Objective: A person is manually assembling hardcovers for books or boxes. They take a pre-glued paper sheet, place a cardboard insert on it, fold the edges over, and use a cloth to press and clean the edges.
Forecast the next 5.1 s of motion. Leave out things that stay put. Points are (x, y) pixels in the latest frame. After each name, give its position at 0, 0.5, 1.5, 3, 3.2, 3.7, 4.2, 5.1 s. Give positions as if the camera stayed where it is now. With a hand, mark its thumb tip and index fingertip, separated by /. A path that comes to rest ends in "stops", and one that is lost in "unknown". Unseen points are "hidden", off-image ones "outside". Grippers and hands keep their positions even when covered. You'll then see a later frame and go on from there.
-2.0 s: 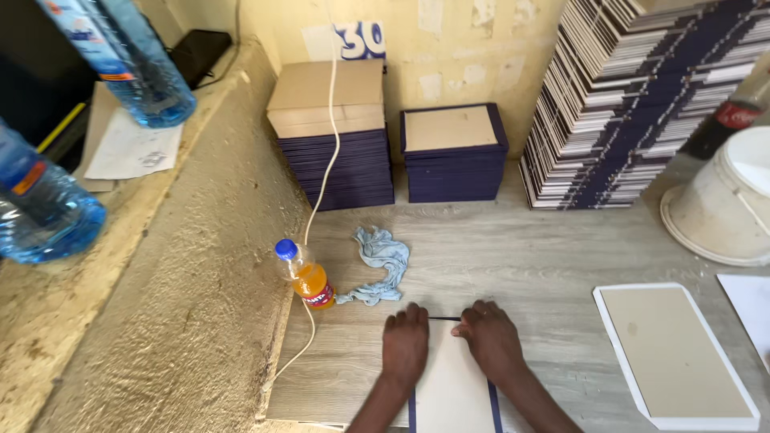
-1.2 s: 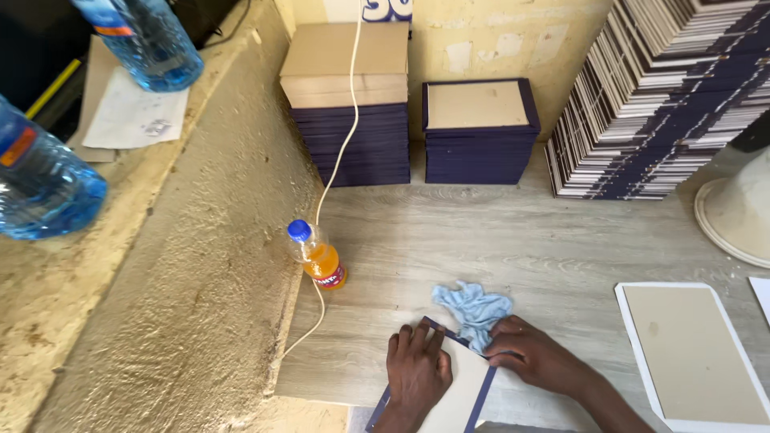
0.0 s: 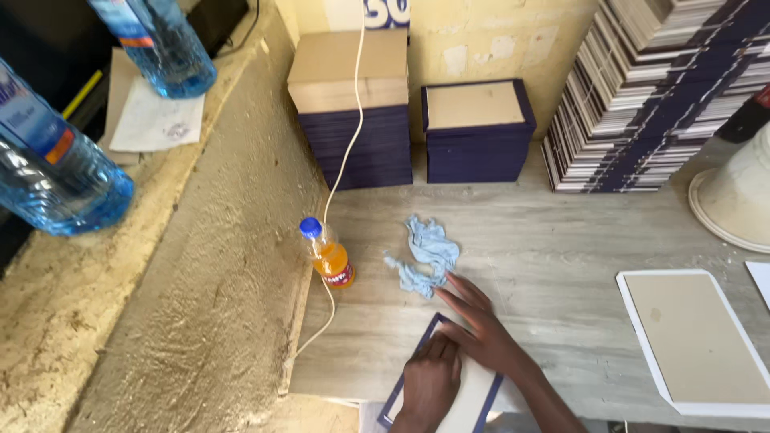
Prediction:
navy paper-wrapped cardboard cover: (457, 387) (510, 357) (484, 107) stops
navy paper-wrapped cardboard cover: (695, 340) (695, 340) (695, 340) (648, 373) (514, 389) (478, 355) stops
left hand: (451, 357)/(451, 349) (456, 353)/(453, 340) (440, 350)/(438, 344) (479, 317)/(503, 324) (447, 361)/(460, 360) (437, 319)/(424, 309) (457, 343)/(455, 322) (460, 336)/(459, 308)

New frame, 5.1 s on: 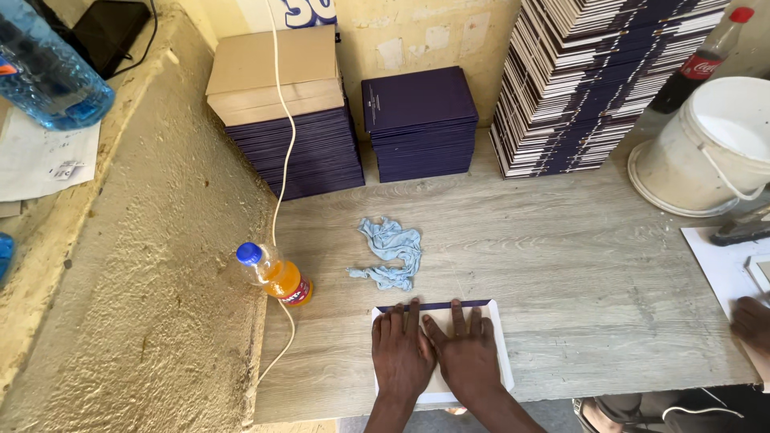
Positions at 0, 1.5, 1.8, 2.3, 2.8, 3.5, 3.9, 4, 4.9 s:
light blue cloth: (393, 248) (458, 274) (454, 201) stops
navy paper-wrapped cardboard cover: (419, 100) (419, 100) (419, 100) (419, 100) (419, 100) (431, 95) (425, 87) (425, 85) (429, 81)
navy paper-wrapped cardboard cover: (439, 351) (430, 381) (421, 387) (462, 389) (452, 344) (451, 334) stops
left hand: (420, 337)/(417, 309) (433, 419)/(401, 399) (397, 417)/(399, 402) (430, 360)/(421, 350) (403, 308)/(388, 307) (413, 302)/(391, 302) stops
right hand: (438, 348)/(429, 325) (460, 331)/(465, 322) (483, 311)/(465, 271) (491, 351)/(493, 354) (444, 253)/(443, 238) (389, 126)/(376, 126) (390, 116)/(369, 113) (389, 112)/(373, 113) (357, 101)/(368, 98)

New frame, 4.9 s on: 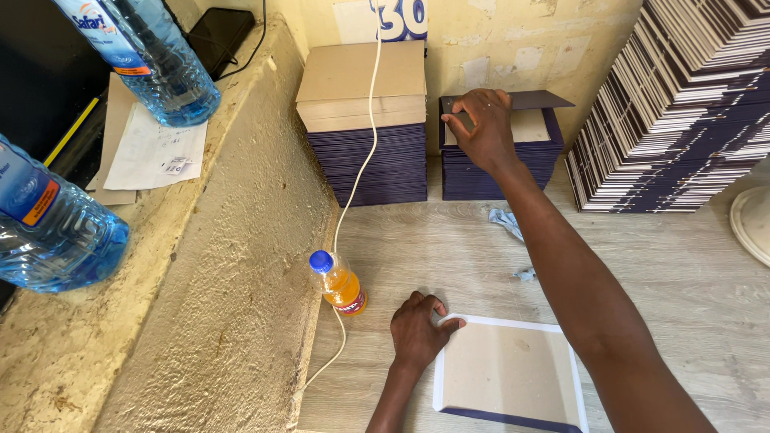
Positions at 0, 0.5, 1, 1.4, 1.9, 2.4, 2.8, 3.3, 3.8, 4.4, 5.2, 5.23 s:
navy paper-wrapped cardboard cover: (513, 101) (513, 102) (507, 107) (499, 119) stops
navy paper-wrapped cardboard cover: (509, 372) (510, 373) (509, 373) (507, 369) (509, 369) (503, 374) (501, 379) (504, 379) (506, 383) (497, 382) stops
left hand: (465, 328)/(441, 325) (465, 328)/(441, 324) (464, 328)/(441, 324) (463, 329)/(440, 325) (460, 326)/(458, 329) (456, 329)/(458, 333) (457, 327)/(457, 330) (464, 335)/(467, 330) (465, 336)/(467, 336) (474, 362)/(475, 350) (485, 375)/(487, 342) (485, 375)/(487, 342)
right hand: (438, 118)/(451, 115) (443, 121)/(450, 115) (444, 128)/(440, 124) (446, 152)/(437, 149) (509, 326)/(498, 315) (516, 332)/(519, 338) (515, 339)/(517, 336) (514, 341)/(517, 345) (499, 359)/(507, 342) (487, 358)/(496, 352) (495, 383)/(499, 359) (495, 383)/(501, 356)

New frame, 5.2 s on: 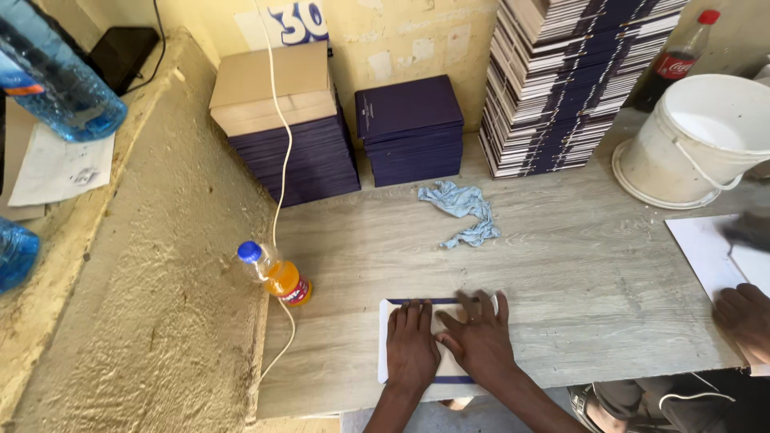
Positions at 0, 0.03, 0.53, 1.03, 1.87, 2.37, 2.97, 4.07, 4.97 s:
light blue cloth: (464, 208) (464, 208) (447, 223) (414, 269) (385, 248) stops
navy paper-wrapped cardboard cover: (442, 342) (442, 341) (446, 339) (448, 343) (445, 375) (440, 352) (440, 368) (444, 366) (433, 366)
right hand: (440, 342)/(441, 321) (440, 342)/(443, 318) (439, 290)/(439, 295) (441, 330)/(446, 336) (444, 327)/(450, 333) (469, 299)/(463, 295) (464, 310)/(462, 304) (487, 310)/(485, 307) (477, 316)/(474, 317)

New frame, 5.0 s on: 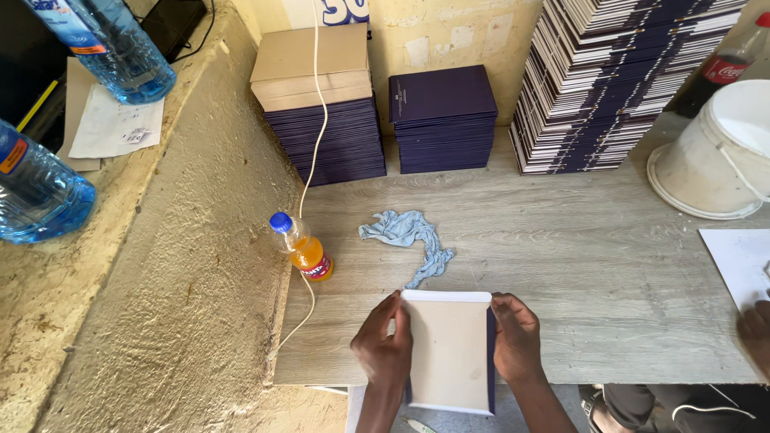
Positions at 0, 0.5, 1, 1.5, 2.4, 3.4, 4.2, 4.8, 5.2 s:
light blue cloth: (409, 235) (409, 235) (409, 235) (409, 235) (409, 235) (427, 255) (386, 234) stops
navy paper-wrapped cardboard cover: (449, 351) (455, 350) (458, 355) (447, 361) (450, 348) (449, 359) (447, 382) (449, 356) (446, 363)
left hand: (402, 311)/(398, 302) (407, 312)/(417, 310) (417, 317)/(423, 316) (415, 309)/(420, 302) (411, 300)/(416, 299) (425, 330)/(425, 310) (431, 405)/(427, 404) (402, 332)/(399, 360) (403, 337)/(402, 328)
right hand: (496, 308)/(492, 310) (507, 305)/(505, 309) (508, 311)/(507, 313) (488, 311)/(477, 309) (455, 308)/(463, 295) (457, 295)/(451, 302) (453, 344)/(458, 332) (485, 310)/(478, 319) (477, 312)/(479, 304)

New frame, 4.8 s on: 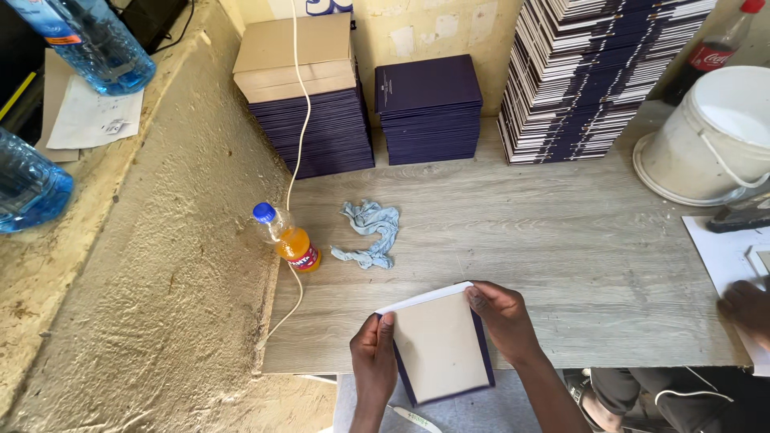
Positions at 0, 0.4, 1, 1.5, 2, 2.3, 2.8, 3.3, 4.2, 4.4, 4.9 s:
light blue cloth: (374, 226) (374, 226) (374, 226) (374, 226) (374, 226) (374, 226) (374, 226) (449, 248) (390, 228) stops
navy paper-wrapped cardboard cover: (436, 344) (434, 351) (436, 350) (451, 346) (438, 353) (438, 333) (435, 342) (437, 339) (477, 353) (474, 244) (442, 78)
left hand: (389, 321)/(386, 349) (390, 326)/(390, 317) (393, 314)/(402, 315) (399, 309)/(413, 306) (406, 307)/(411, 308) (400, 284)/(405, 281) (419, 318)/(416, 287) (420, 317)/(417, 290) (434, 336)/(433, 321) (387, 320)/(390, 313) (402, 227)/(406, 218)
right hand: (471, 299)/(465, 307) (464, 301)/(466, 293) (478, 298)/(474, 301) (494, 296)/(489, 295) (479, 309)/(473, 313) (450, 285)/(453, 281) (431, 300)/(438, 303) (466, 288)/(463, 290) unknown

